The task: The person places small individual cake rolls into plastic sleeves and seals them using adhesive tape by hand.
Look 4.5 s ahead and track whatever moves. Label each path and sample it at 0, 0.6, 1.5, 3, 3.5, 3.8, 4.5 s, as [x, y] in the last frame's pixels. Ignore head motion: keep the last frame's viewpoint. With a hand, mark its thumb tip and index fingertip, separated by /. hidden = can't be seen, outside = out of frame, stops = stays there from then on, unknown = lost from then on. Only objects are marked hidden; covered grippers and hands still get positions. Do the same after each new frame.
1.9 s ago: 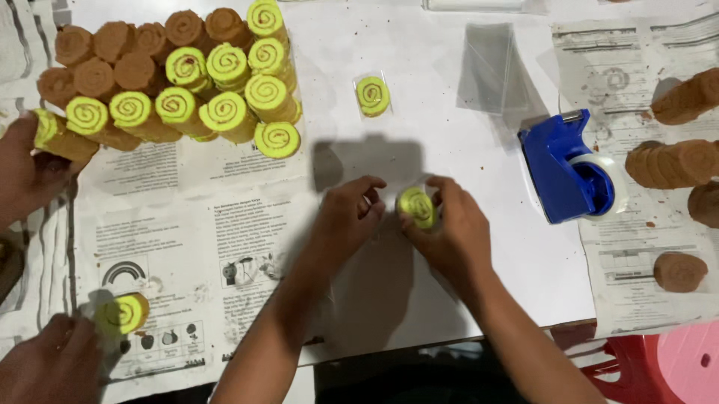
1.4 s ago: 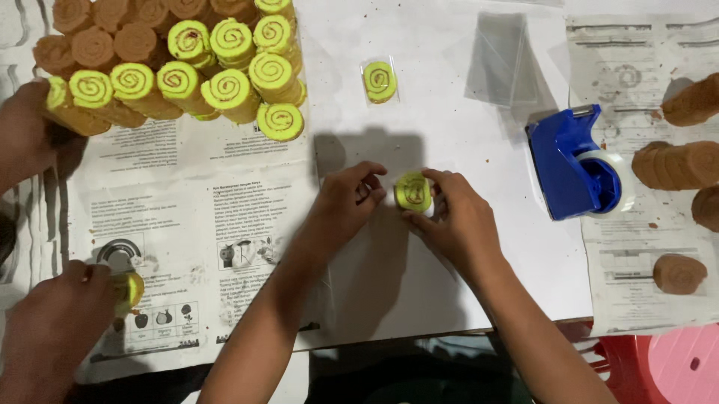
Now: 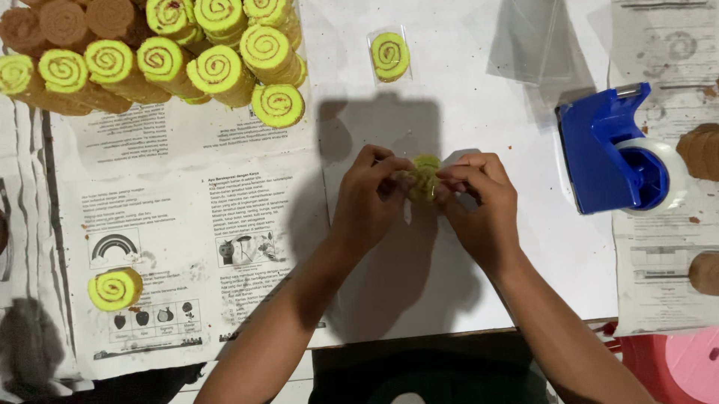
right hand: [442, 188]/[442, 175] [442, 184]/[444, 165] [451, 185]/[456, 158] [625, 79]/[628, 99] [433, 194]/[429, 185] [436, 192]/[431, 181] [434, 187]/[426, 195]

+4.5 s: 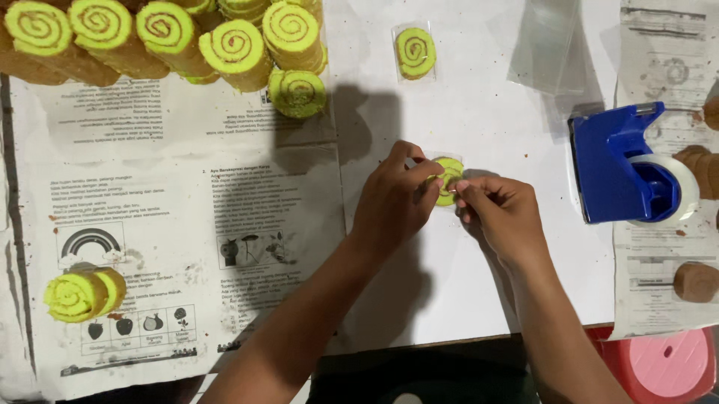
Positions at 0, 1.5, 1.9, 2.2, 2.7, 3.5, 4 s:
left hand: [436, 183]/[438, 174] [442, 183]/[438, 176] [443, 184]/[442, 174] [443, 184]/[442, 175] [444, 183]/[441, 175] [449, 185]/[454, 181] [446, 185]/[454, 179]
right hand: [459, 189]/[450, 197] [465, 188]/[463, 196] [465, 184]/[462, 200] [462, 178]/[464, 201] [470, 188]/[469, 204] stops

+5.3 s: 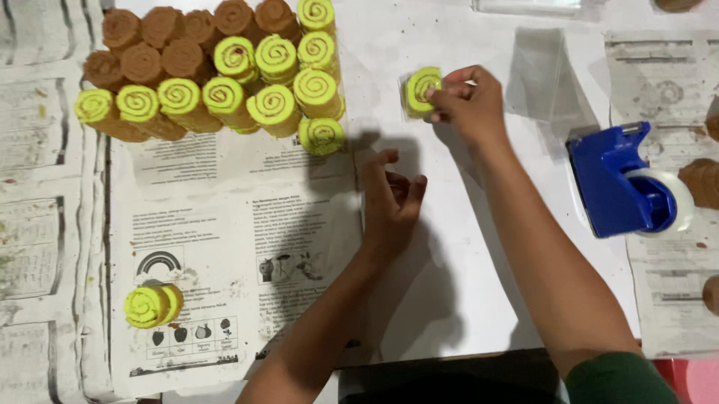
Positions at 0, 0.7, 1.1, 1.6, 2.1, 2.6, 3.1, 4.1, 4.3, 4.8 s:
yellow-green spiral cake roll slice: [322, 135] [322, 135] [322, 135] [322, 135] [316, 139] [464, 203] [468, 205] [461, 198] stops
clear plastic sleeve: hidden [517, 83] [481, 116] [395, 160] [415, 175] [434, 189] [454, 203] [461, 201] stops
left hand: [419, 179]/[398, 157] [420, 179]/[401, 159] [425, 178]/[409, 157] [418, 206]/[417, 174] [422, 214]/[416, 211] [425, 208]/[428, 180] [426, 207]/[429, 173] [451, 212]/[448, 183] [452, 212]/[455, 195] [451, 215]/[460, 197]
right hand: [429, 98]/[448, 88] [521, 103]/[533, 90] [505, 136]/[507, 126] [408, 181]/[409, 148] [326, 158]/[322, 125] [443, 218]/[481, 179] [472, 231]/[498, 182] [480, 215]/[472, 203] [479, 212]/[478, 199] [475, 213]/[481, 197]

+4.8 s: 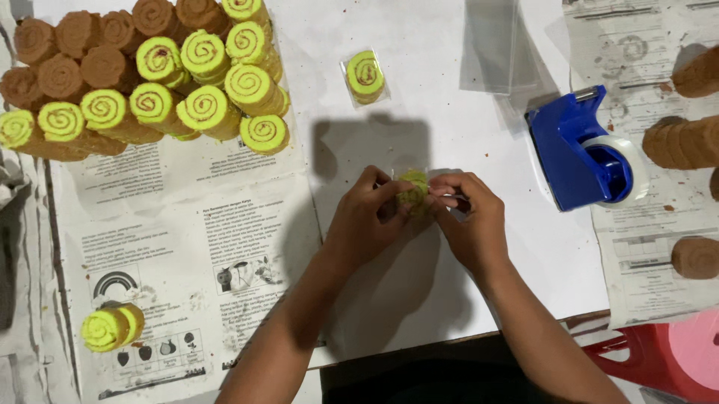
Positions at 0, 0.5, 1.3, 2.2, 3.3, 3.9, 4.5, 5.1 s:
yellow-green spiral cake roll slice: [413, 192] [412, 194] [412, 194] [413, 195] [408, 191] [407, 192] [396, 130] [368, 64]
blue tape dispenser: [575, 150] [575, 150] [549, 131] [545, 127] stops
clear plastic sleeve: [413, 194] [413, 198] [414, 200] [414, 200] [408, 192] [408, 192] [396, 130] [367, 65]
left hand: [406, 205]/[413, 185] [407, 209]/[411, 191] [405, 207]/[411, 192] [406, 203]/[411, 185] [403, 206]/[409, 190] [401, 207]/[410, 191] [379, 183]/[348, 151] [381, 182]/[371, 180]
right hand: [430, 200]/[433, 184] [590, 160]/[650, 110] [516, 175]/[631, 103] [570, 179]/[568, 179] [417, 198]/[413, 189] [418, 189]/[431, 160] [396, 138]/[412, 111] [295, 121]/[304, 94]

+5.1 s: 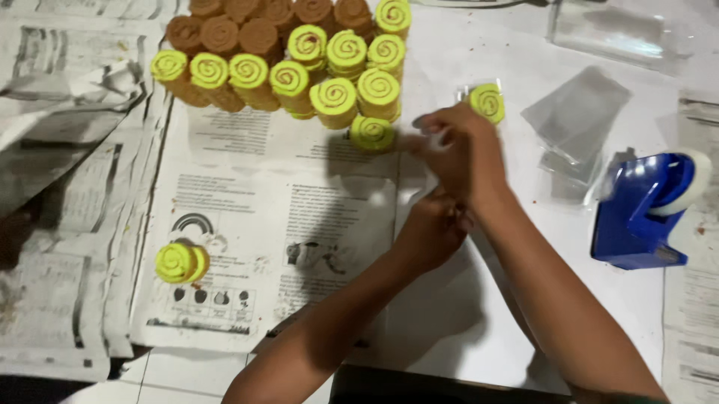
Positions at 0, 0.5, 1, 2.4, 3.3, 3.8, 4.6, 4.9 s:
yellow-green spiral cake roll slice: [372, 132] [370, 137] [412, 147] [460, 214] [497, 242] [502, 241] [498, 240] [494, 239]
clear plastic sleeve: hidden hidden hidden hidden hidden [504, 245] [489, 242] [487, 241]
left hand: [468, 214]/[458, 209] [458, 215]/[453, 217] [451, 200]/[453, 199] [470, 213]/[466, 178] [496, 270]/[496, 219] [496, 271]/[488, 212] [468, 254]/[471, 202] [462, 234]/[466, 194]
right hand: [414, 135]/[431, 115] [362, 160]/[394, 135] [418, 151]/[430, 131] [543, 255]/[518, 226] [522, 266]/[538, 230] [528, 265]/[560, 216] [503, 249]/[510, 233] [498, 250]/[501, 237]

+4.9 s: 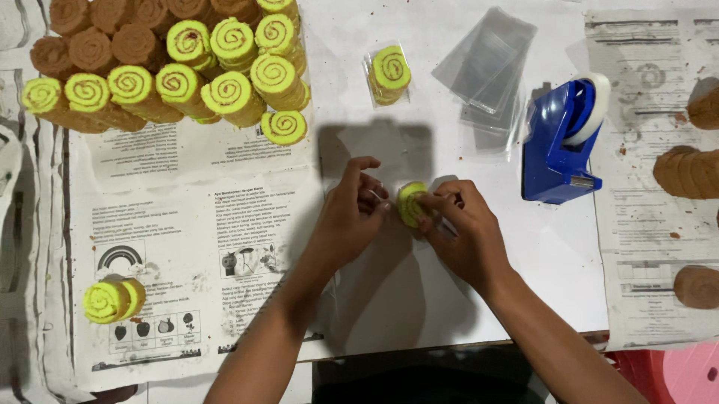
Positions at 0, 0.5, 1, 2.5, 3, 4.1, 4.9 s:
yellow-green spiral cake roll slice: [415, 204] [408, 204] [410, 205] [410, 206] [405, 204] [404, 204] [407, 152]
clear plastic sleeve: [410, 208] [408, 207] [410, 208] [410, 210] [406, 205] [406, 206] [407, 154]
left hand: [383, 206]/[378, 165] [392, 199]/[391, 183] [405, 206]/[400, 198] [409, 209]/[401, 197] [404, 208]/[400, 198] [403, 209]/[398, 198] [388, 189]/[365, 150]
right hand: [423, 214]/[421, 201] [425, 212]/[412, 202] [427, 213]/[420, 198] [444, 221]/[439, 213] [420, 218]/[413, 208] [413, 204]/[417, 187] [407, 152]/[426, 131]

